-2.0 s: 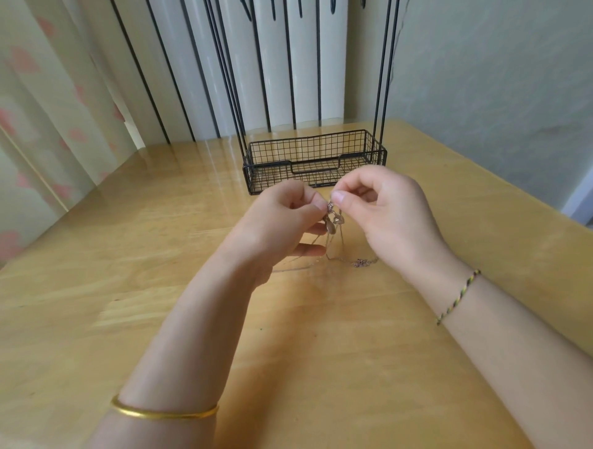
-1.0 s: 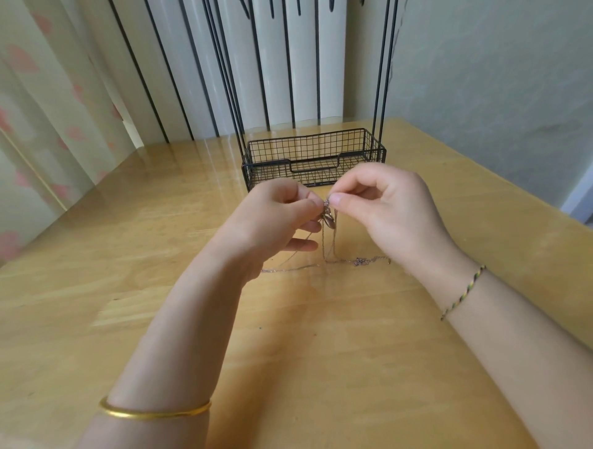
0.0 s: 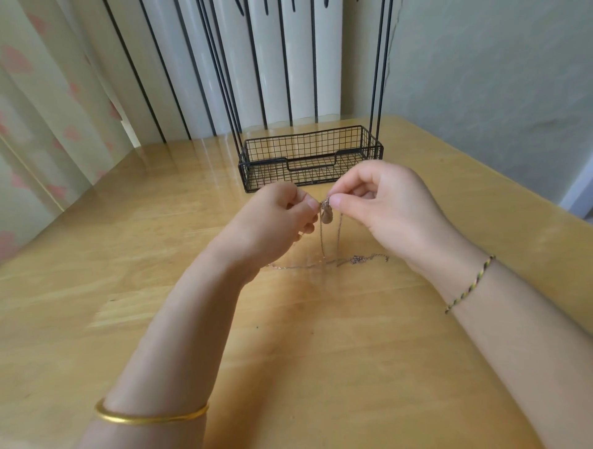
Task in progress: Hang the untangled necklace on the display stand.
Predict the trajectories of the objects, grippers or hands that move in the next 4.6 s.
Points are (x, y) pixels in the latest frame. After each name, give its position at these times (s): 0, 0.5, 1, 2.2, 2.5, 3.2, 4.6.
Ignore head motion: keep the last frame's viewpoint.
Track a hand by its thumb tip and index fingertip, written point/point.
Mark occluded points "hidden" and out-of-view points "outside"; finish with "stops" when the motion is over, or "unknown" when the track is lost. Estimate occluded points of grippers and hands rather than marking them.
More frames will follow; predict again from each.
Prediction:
tangled silver pendant necklaces: (326, 215) (325, 223) (316, 220) (323, 208) (341, 196) (351, 202) (320, 198)
left hand: (315, 196)/(318, 214) (309, 192)/(315, 203) (300, 181)/(308, 190) (280, 183)/(281, 180) (269, 199)/(275, 197) (233, 195)/(233, 191) (319, 203)/(313, 178)
right hand: (330, 195)/(328, 196) (328, 209)/(317, 199) (310, 215)/(318, 217) (333, 191)/(327, 196) (348, 177)/(343, 184) (361, 183)/(358, 191) (340, 176)/(336, 185)

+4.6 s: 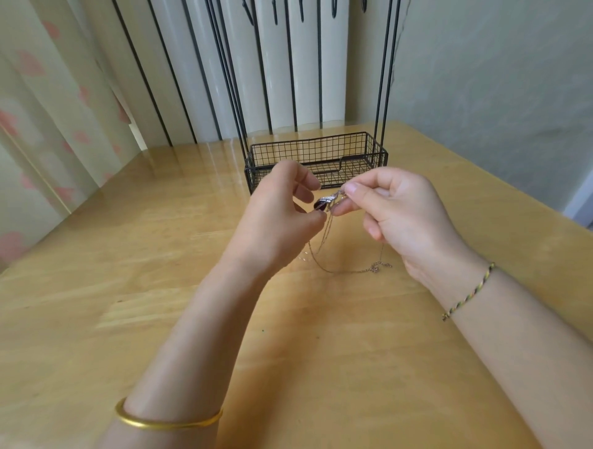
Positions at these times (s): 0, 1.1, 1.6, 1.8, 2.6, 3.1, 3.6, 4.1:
tangled silver pendant necklaces: (326, 204) (326, 199) (346, 201) (341, 202) (316, 181) (311, 207) (323, 201) (326, 203)
left hand: (325, 209)/(320, 184) (325, 204)/(318, 200) (345, 200)/(337, 196) (342, 205)/(350, 213) (312, 178)/(319, 179) (309, 193)/(323, 194) (317, 197)/(320, 187) (312, 197)/(316, 186)
right hand: (347, 183)/(342, 191) (346, 180)/(341, 190) (352, 177)/(346, 186) (342, 181)/(336, 188) (338, 198)/(335, 199) (340, 194)/(335, 193) (335, 191)/(326, 195) (330, 193)/(325, 192)

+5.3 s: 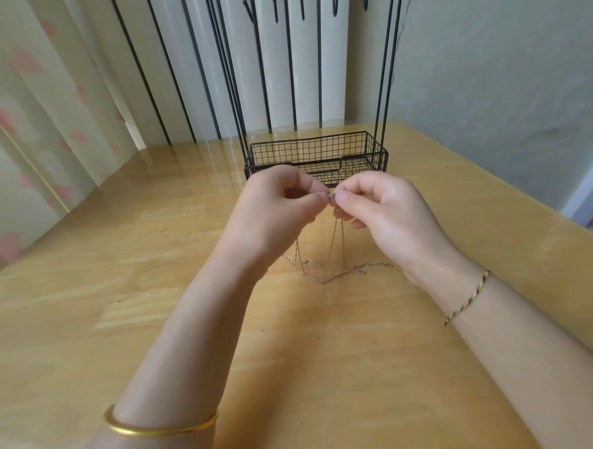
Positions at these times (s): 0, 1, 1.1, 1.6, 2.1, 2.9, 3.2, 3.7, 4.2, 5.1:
tangled silver pendant necklaces: (333, 201) (332, 212) (333, 212) (332, 214) (318, 217) (314, 216) (313, 223) (320, 236) (338, 208) (337, 216)
left hand: (324, 197)/(329, 197) (325, 198)/(331, 209) (324, 198)/(329, 206) (325, 194)/(328, 205) (317, 188)/(322, 191) (289, 181)/(297, 161) (292, 185)/(291, 133) (245, 186)/(237, 110) (245, 190)/(258, 119) (302, 176)/(314, 195)
right hand: (336, 191)/(327, 201) (342, 199)/(342, 202) (342, 200)/(340, 204) (339, 200)/(337, 207) (346, 198)/(340, 206) (342, 218)/(343, 204) (350, 222)/(331, 217) (353, 248)/(336, 250) (377, 213)/(370, 213) (330, 206)/(327, 193)

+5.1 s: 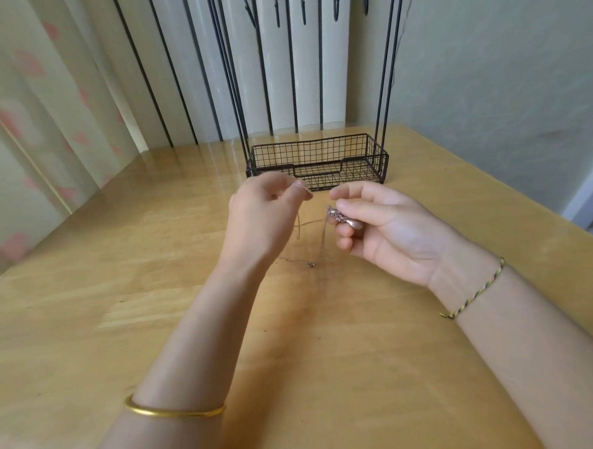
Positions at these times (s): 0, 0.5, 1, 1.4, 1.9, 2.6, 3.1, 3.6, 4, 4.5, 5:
tangled silver pendant necklaces: (337, 218) (353, 236) (354, 214) (352, 210) (347, 213) (348, 214) (326, 216) (336, 206) (345, 196) (370, 199) (376, 210)
left hand: (303, 178)/(315, 196) (224, 152)/(244, 163) (219, 187)/(235, 176) (307, 224)/(323, 226) (335, 227)/(336, 229) (319, 200)/(326, 211) (296, 186)/(304, 195) (298, 188)/(303, 202) (304, 207)/(311, 220) (252, 219)/(276, 208) (203, 189)/(192, 166)
right hand: (331, 208)/(328, 195) (358, 224)/(344, 223) (351, 207)/(349, 190) (347, 192)/(350, 174) (350, 190)/(350, 172) (359, 195)/(336, 185) (341, 215)/(328, 200) (348, 196)/(347, 198) (356, 179)/(357, 178) (384, 176)/(385, 174) (372, 180)/(372, 177)

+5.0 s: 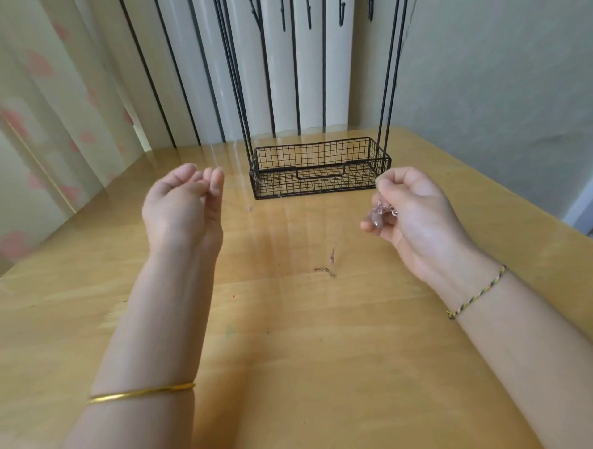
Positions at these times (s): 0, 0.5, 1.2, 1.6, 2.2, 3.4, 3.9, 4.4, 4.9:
tangled silver pendant necklaces: (379, 214) (367, 216) (370, 207) (373, 207) (348, 218) (331, 214) (332, 217) (331, 215) (331, 223)
left hand: (207, 191)/(197, 167) (353, 224)/(358, 219) (329, 206)/(335, 205) (328, 204)/(324, 209) (328, 206)/(327, 195) (331, 195)/(328, 201) (329, 199)/(327, 203) (327, 203)/(328, 204) (331, 209)/(330, 211)
right hand: (376, 183)/(376, 181) (363, 176)/(360, 177) (367, 175)/(366, 176) (374, 171)/(370, 173) (354, 177)/(355, 178) (344, 198)/(339, 187) (336, 199)/(336, 195) (338, 197)/(336, 200) (342, 200)/(337, 205)

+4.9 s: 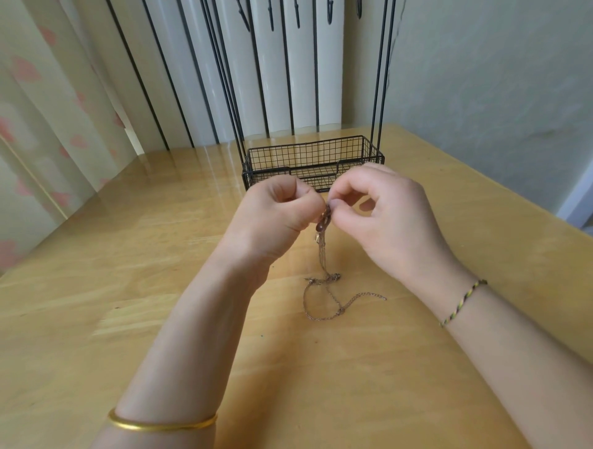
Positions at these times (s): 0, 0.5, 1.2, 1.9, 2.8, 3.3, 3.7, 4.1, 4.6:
tangled silver pendant necklaces: (322, 224) (334, 221) (322, 223) (327, 227) (333, 226) (330, 229) (328, 230) (333, 226) (335, 224)
left hand: (322, 210)/(322, 212) (326, 206)/(324, 210) (318, 200)/(318, 201) (329, 207)/(325, 215) (332, 195)/(325, 202) (326, 200)/(321, 205) (321, 201)/(321, 208) (323, 195)/(326, 200) (325, 195)/(328, 200)
right hand: (333, 201)/(328, 206) (337, 197)/(335, 201) (323, 198)/(320, 208) (334, 195)/(332, 203) (335, 189)/(334, 199) (336, 197)/(337, 207) (336, 201)/(334, 207) (341, 192)/(337, 203) (345, 189)/(339, 201)

